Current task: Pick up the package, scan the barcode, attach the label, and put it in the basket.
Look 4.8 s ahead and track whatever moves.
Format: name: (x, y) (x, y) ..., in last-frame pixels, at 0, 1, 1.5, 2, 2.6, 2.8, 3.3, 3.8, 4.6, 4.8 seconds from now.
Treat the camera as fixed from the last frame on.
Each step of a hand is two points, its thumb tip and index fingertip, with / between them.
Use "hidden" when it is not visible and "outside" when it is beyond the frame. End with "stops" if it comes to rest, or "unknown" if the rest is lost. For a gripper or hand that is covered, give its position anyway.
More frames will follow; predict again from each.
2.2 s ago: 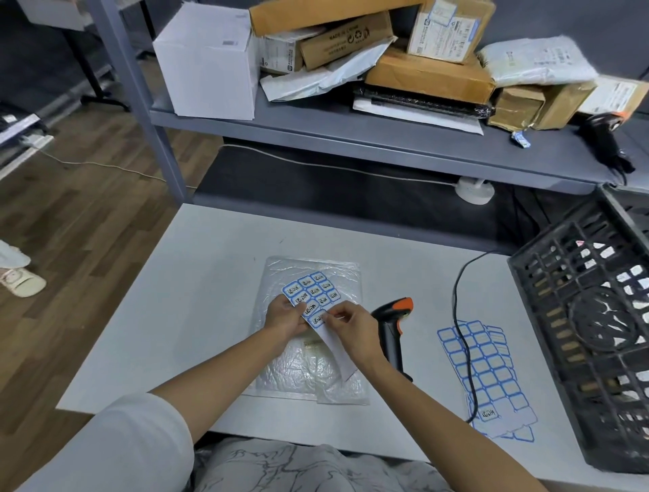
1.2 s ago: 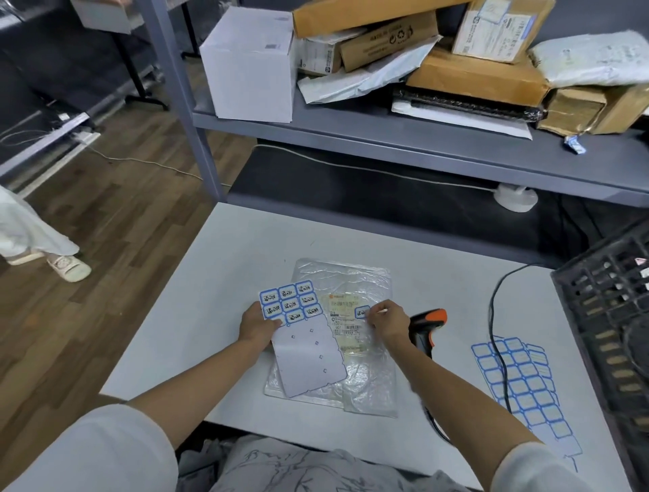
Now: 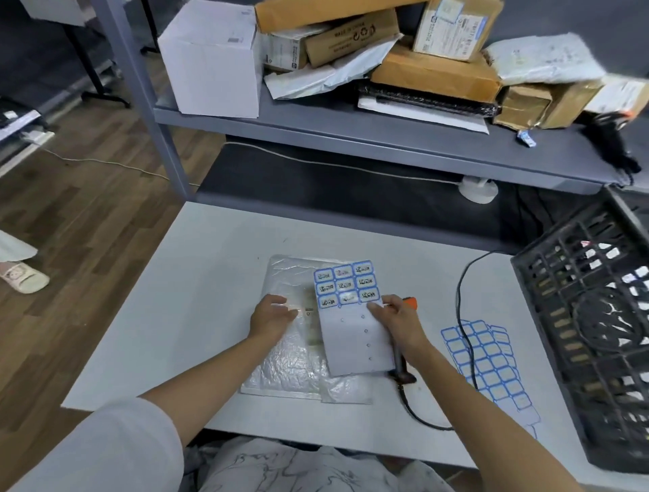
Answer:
white bubble mailer: (304, 330) (332, 347) (347, 462) outside outside outside outside outside outside outside
sheet of blue-bordered handwritten labels: (353, 318) (487, 375) (494, 365) (489, 385) stops
left hand: (298, 312)/(288, 304) (273, 354)/(256, 342) (275, 412)/(269, 383) (329, 484)/(325, 450) (551, 441)/(530, 405) (648, 433)/(615, 397) outside outside (588, 309)/(565, 300) (582, 323)/(558, 309)
right hand: (369, 306)/(372, 308) (514, 364)/(543, 371) (480, 403)/(491, 382) (567, 479)/(584, 442) outside outside outside outside outside outside

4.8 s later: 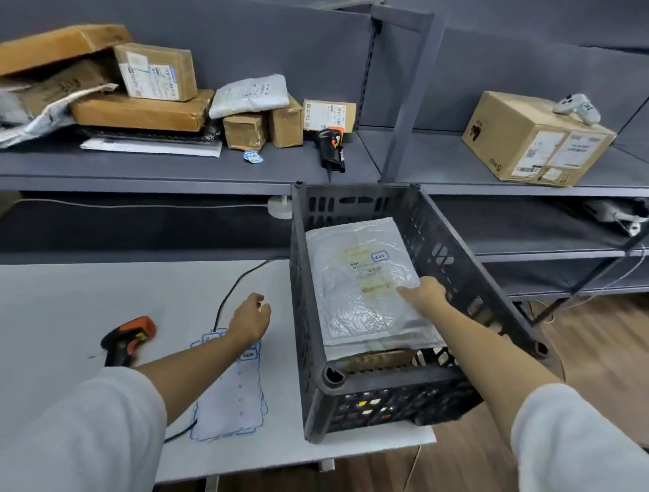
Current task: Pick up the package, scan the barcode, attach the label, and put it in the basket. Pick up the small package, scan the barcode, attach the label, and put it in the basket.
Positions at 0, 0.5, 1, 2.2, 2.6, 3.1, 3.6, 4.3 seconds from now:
white bubble mailer: (363, 282) (362, 269) stops
left hand: (266, 304)/(261, 297) (251, 327)/(241, 313) (158, 391)/(141, 373) outside outside outside outside outside
right hand: (399, 286)/(416, 286) (401, 274)/(403, 262) (178, 306)/(172, 281) outside outside outside outside outside

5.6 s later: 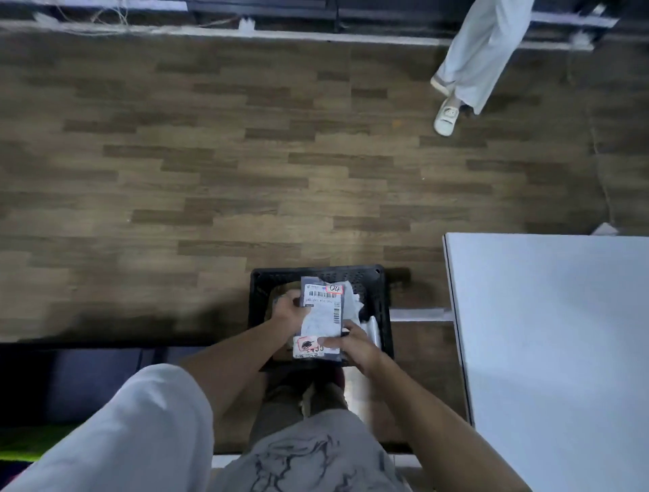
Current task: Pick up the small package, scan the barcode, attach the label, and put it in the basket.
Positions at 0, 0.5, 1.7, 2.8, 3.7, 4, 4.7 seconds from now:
small gray package with shipping label: (319, 320) (370, 298) outside outside outside outside outside
left hand: (308, 310)/(306, 300) (362, 282)/(370, 266) outside outside outside outside outside
right hand: (320, 348)/(327, 331) (450, 343)/(468, 318) outside outside outside outside outside

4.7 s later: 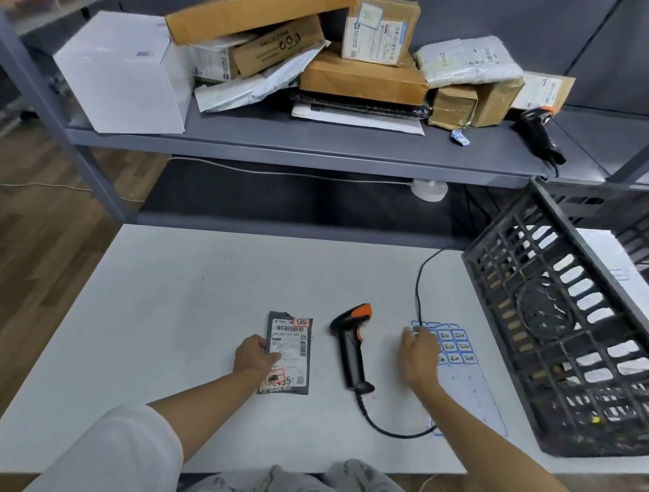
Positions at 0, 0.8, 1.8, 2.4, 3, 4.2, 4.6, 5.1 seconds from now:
sheet of blue-bordered handwritten labels: (462, 377) (463, 384) (330, 340) (287, 359) (285, 355) (217, 375) stops
small gray package with shipping label: (287, 353) (288, 357) (260, 384) (196, 400) stops
small blue-bordered sticker: hidden hidden (350, 304) (350, 304) (313, 334) (304, 334) (292, 354) (291, 363)
left hand: (278, 355)/(268, 349) (276, 359)/(266, 355) (279, 315)/(285, 332) (291, 341)/(291, 327) (289, 341)/(294, 325) (215, 350)/(209, 338) (215, 357)/(212, 342) (214, 357)/(211, 341)
right hand: (406, 331)/(409, 338) (444, 372)/(489, 376) (336, 327)/(337, 311) (302, 346)/(311, 316) (306, 340)/(308, 327) (302, 331)/(306, 338) (287, 355)/(291, 358) (287, 384)/(286, 379)

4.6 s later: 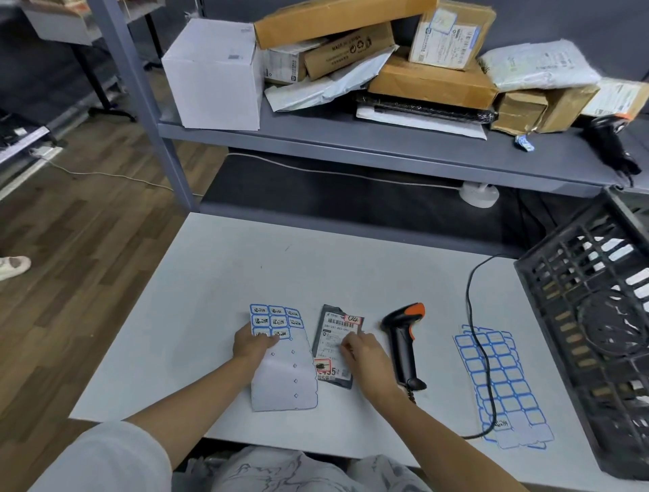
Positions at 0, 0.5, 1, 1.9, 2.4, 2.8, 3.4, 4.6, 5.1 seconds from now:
sheet of blue-bordered handwritten labels: (282, 357) (282, 356) (328, 348) (497, 384) (492, 384) (510, 394) stops
small gray package with shipping label: (336, 345) (336, 345) (354, 347) (372, 349) (376, 384) outside outside outside outside
small blue-bordered sticker: (346, 345) (343, 354) (482, 337) outside stops
left hand: (278, 340)/(274, 326) (277, 339)/(274, 325) (324, 331)/(321, 318) (336, 357)/(327, 346) (336, 366)/(332, 352) (355, 423)/(350, 401) (481, 472)/(466, 431) outside outside
right hand: (343, 345)/(347, 348) (343, 372)/(339, 368) (357, 327)/(354, 330) (516, 369)/(526, 370) (496, 363)/(500, 350) (474, 398)/(478, 369) (630, 444)/(635, 402) outside outside

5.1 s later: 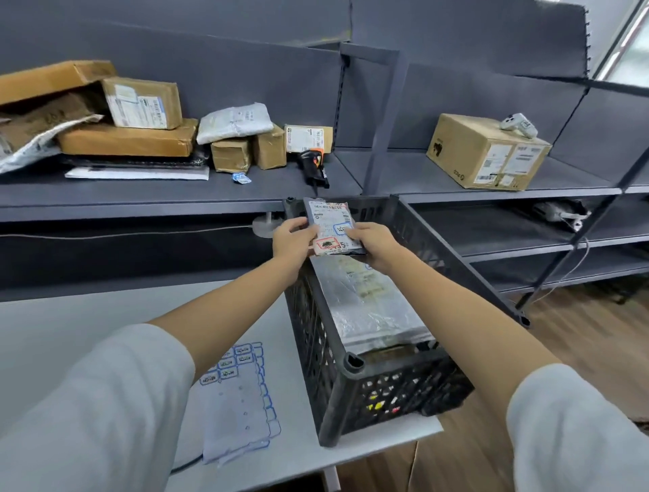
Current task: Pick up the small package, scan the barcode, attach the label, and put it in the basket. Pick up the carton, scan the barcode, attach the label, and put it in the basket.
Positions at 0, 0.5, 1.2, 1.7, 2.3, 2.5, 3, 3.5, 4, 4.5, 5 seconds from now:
small gray package with shipping label: (333, 226) (325, 253) (321, 257) (321, 257) hidden hidden hidden hidden hidden hidden hidden
left hand: (315, 228)/(307, 222) (275, 278)/(271, 272) (262, 306)/(251, 297) (204, 377)/(184, 368) outside outside outside outside outside outside outside
right hand: (344, 235)/(343, 231) (335, 255)/(337, 254) (336, 242)/(343, 242) (210, 285)/(206, 271) outside outside outside outside outside outside outside

